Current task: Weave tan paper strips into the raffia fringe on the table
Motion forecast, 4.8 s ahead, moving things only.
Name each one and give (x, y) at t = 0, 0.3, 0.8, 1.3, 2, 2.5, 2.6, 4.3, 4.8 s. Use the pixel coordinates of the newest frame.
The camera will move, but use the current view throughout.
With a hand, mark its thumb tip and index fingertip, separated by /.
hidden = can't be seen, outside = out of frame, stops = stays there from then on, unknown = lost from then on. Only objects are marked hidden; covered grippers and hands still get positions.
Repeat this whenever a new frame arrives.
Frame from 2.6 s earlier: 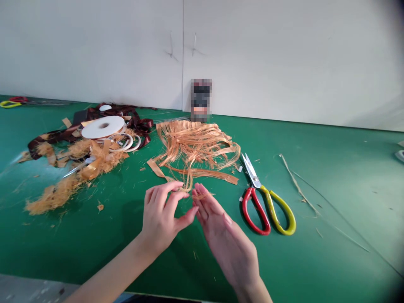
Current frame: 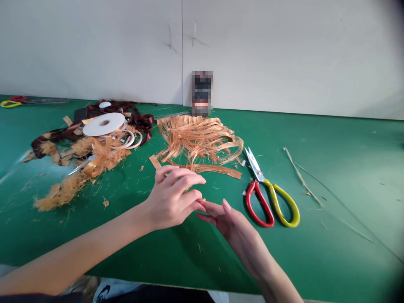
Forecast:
red and yellow scissors: (264, 186) (264, 186) (264, 186) (264, 186) (264, 186) (264, 186) (264, 186) (278, 191) (269, 190)
frayed tan ribbon strip: (158, 166) (159, 166) (189, 179) (156, 163) (180, 184) (177, 187) (177, 187) (171, 177) (172, 174)
small tuft of tan fibers: hidden hidden hidden hidden (187, 199) (183, 209) (185, 216) (240, 180) (240, 180)
left hand: (204, 200)/(201, 198) (197, 190)/(201, 197) (191, 194)/(195, 200) (193, 183)/(193, 186) (177, 192)/(180, 200) (175, 198)/(173, 214) (178, 212)/(172, 230) (167, 198)/(178, 189) (170, 198)/(175, 192)
right hand: (222, 199)/(199, 202) (214, 200)/(196, 198) (221, 189)/(207, 195) (223, 197)/(201, 185) (226, 193)/(202, 196) (190, 222)/(190, 190) (183, 225)/(182, 214) (273, 199)/(285, 207) (261, 204)/(281, 194)

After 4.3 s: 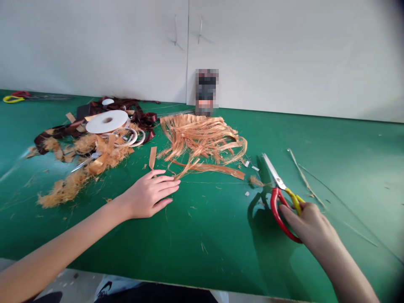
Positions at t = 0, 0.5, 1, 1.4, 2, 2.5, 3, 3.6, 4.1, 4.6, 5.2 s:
red and yellow scissors: (283, 193) (275, 192) (239, 203) (238, 201) (247, 201) stops
frayed tan ribbon strip: (176, 177) (178, 173) (176, 174) (176, 173) (163, 180) (187, 170) (190, 157) (192, 167) (195, 167) (189, 165) (200, 163)
left hand: (171, 198)/(182, 189) (175, 197)/(180, 192) (174, 194)/(183, 188) (173, 194)/(178, 189) (158, 182)/(162, 177) (191, 156)/(193, 164) (181, 136)/(192, 137) (183, 154)/(183, 149) (196, 166)/(194, 176) (146, 163)/(139, 170) (197, 157)/(194, 167)
right hand: (279, 200)/(290, 208) (266, 205)/(287, 196) (246, 212)/(247, 196) (250, 210)/(250, 202) (261, 208)/(257, 198) (211, 197)/(216, 204) (192, 183)/(221, 169) (207, 176)/(208, 164) (202, 175)/(205, 160) (230, 166)/(233, 165) (212, 160)/(218, 156)

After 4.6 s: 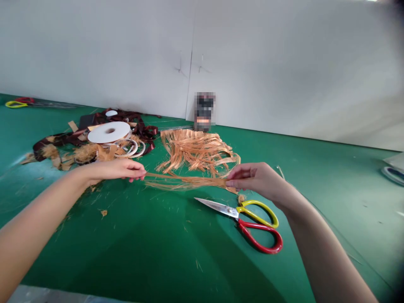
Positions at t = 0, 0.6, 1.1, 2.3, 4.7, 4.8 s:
red and yellow scissors: (242, 217) (242, 217) (242, 217) (242, 215) (229, 219) (228, 219)
frayed tan ribbon strip: (188, 180) (198, 179) (187, 173) (187, 182) (194, 169) (194, 169)
left hand: (148, 176)/(140, 182) (196, 174)/(192, 182) (151, 155)/(151, 155) (188, 175)/(190, 174) (201, 171)/(197, 166) (201, 171)/(197, 166)
right hand: (225, 183)/(228, 181) (209, 177)/(215, 173) (221, 179)/(224, 177) (247, 219)/(248, 208) unknown

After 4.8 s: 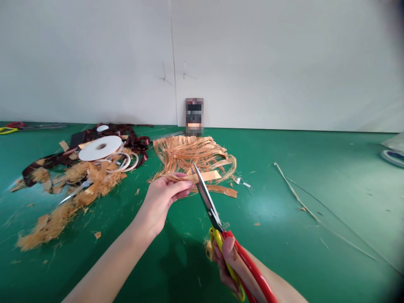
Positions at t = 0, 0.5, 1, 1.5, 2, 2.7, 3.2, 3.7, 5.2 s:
red and yellow scissors: (222, 233) (227, 226) (282, 178) (259, 181) (266, 180) (269, 186) stops
frayed tan ribbon strip: (185, 178) (176, 180) (182, 211) (184, 208) (186, 205) stops
short tan ribbon piece: hidden (198, 175) (198, 175) (198, 175) (201, 177) (189, 172) (140, 165) hidden hidden
left hand: (190, 181)/(186, 176) (187, 184)/(181, 180) (199, 202)/(189, 197) (200, 203)/(208, 217) (201, 178)/(199, 178) (185, 173)/(188, 177) (133, 158)/(133, 162) (153, 152)/(153, 151) (235, 199)/(233, 201)
right hand: (215, 234)/(207, 256) (221, 232)/(224, 253) (277, 170)/(266, 196) (250, 176)/(250, 200) (258, 183)/(273, 192) (243, 181)/(243, 174) (242, 179)/(244, 184) (266, 171)/(261, 170) (231, 196)/(227, 200)

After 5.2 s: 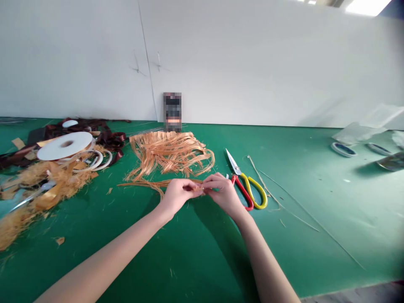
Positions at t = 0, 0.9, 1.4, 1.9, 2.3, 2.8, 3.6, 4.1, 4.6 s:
left hand: (204, 190)/(203, 191) (94, 160)/(97, 162) (92, 161)/(100, 159) (91, 165)/(96, 156) (94, 164)/(98, 158) (95, 163)/(99, 157) (182, 205)/(190, 196) (175, 218)/(185, 226) unknown
right hand: (202, 187)/(198, 191) (224, 172)/(219, 173) (223, 170)/(222, 167) (201, 187)/(195, 182) (203, 193)/(196, 185) (206, 194)/(197, 194) (189, 201)/(189, 195) (200, 188)/(198, 188) (204, 187)/(200, 186)

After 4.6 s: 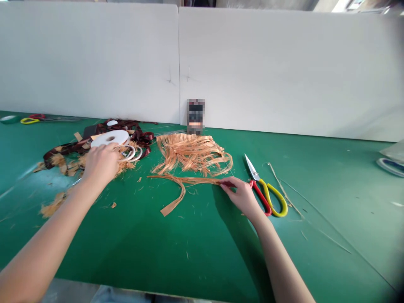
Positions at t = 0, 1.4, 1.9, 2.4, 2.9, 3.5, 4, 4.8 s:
frayed tan ribbon strip: (182, 191) (198, 186) (200, 180) (192, 180) (190, 181) (202, 191) (193, 180) (193, 184)
frayed tan ribbon strip: (191, 180) (205, 178) (202, 179) (194, 179) (191, 180) (203, 190) (194, 178) (192, 182)
right hand: (223, 185)/(219, 183) (201, 195)/(201, 180) (220, 181)/(223, 174) (224, 180)/(226, 176) (219, 184)/(218, 176) (221, 187)/(223, 173) (219, 182)/(220, 180) (232, 176)/(236, 170)

